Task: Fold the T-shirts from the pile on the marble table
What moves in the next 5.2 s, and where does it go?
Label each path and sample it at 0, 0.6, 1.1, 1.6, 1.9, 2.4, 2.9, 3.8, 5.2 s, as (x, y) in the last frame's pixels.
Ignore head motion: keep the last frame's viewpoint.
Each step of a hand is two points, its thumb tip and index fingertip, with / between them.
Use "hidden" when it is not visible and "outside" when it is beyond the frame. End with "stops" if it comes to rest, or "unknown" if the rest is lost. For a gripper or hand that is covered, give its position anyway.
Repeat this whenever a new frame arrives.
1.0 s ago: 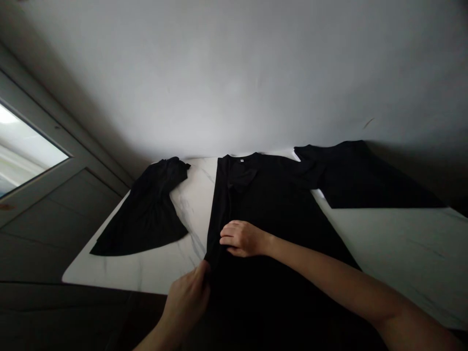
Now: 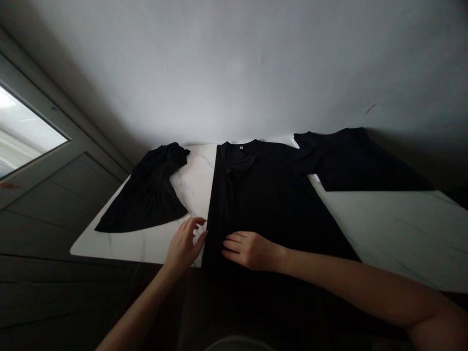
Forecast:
black T-shirt with white neck label: (265, 210) (263, 210) (261, 207) (259, 209) (256, 207) (254, 204) (259, 208) (261, 208) (263, 187)
left hand: (205, 231)/(208, 224) (227, 181)/(237, 183) (232, 175)/(241, 172) (228, 174)/(229, 163) stops

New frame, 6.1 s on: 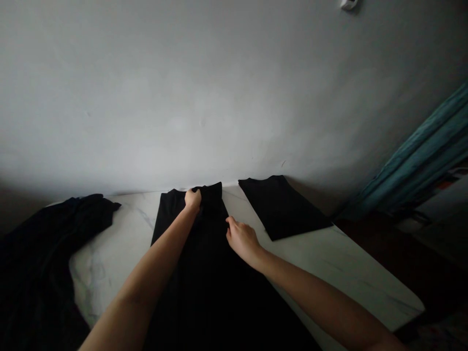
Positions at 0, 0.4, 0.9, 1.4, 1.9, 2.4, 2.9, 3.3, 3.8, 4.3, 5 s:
black T-shirt with white neck label: (203, 261) (197, 259) (197, 259) (196, 255) (196, 253) (197, 252) (195, 252) (196, 252) (196, 251) (195, 251) (195, 264)
left hand: (200, 191)/(200, 190) (186, 201)/(187, 199) (185, 206)/(184, 203) (183, 208)/(183, 206) (179, 210)/(180, 208) (215, 187)/(213, 186) (215, 189)/(214, 189) (217, 189)/(216, 190) (217, 189)/(215, 188) (214, 196)/(219, 193) (216, 198)/(220, 193)
right hand: (232, 229)/(227, 222) (215, 241)/(211, 234) (203, 244)/(209, 234) (219, 202)/(213, 196) (217, 201)/(215, 195) (216, 202)/(216, 195) (215, 200)/(213, 193) (209, 202)/(212, 195) (210, 202)/(214, 194) (210, 203)/(213, 194) (231, 283)/(218, 255)

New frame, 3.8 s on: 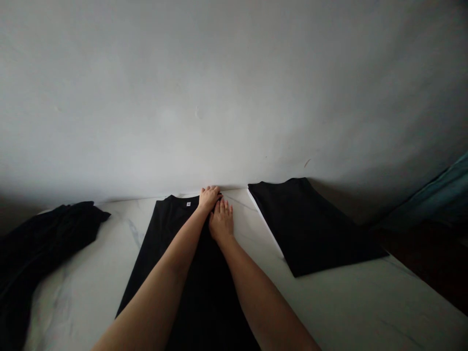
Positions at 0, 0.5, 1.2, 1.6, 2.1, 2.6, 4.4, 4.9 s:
black T-shirt with white neck label: (192, 275) (191, 275) (188, 299) (186, 315) outside outside outside outside
left hand: (221, 196)/(219, 194) (217, 204)/(223, 201) (219, 208)/(225, 200) (227, 238)/(231, 224) outside/(228, 348) outside unknown
right hand: (211, 213)/(217, 202) (212, 214)/(216, 202) (232, 340)/(216, 295) (226, 336)/(216, 292) outside outside outside unknown

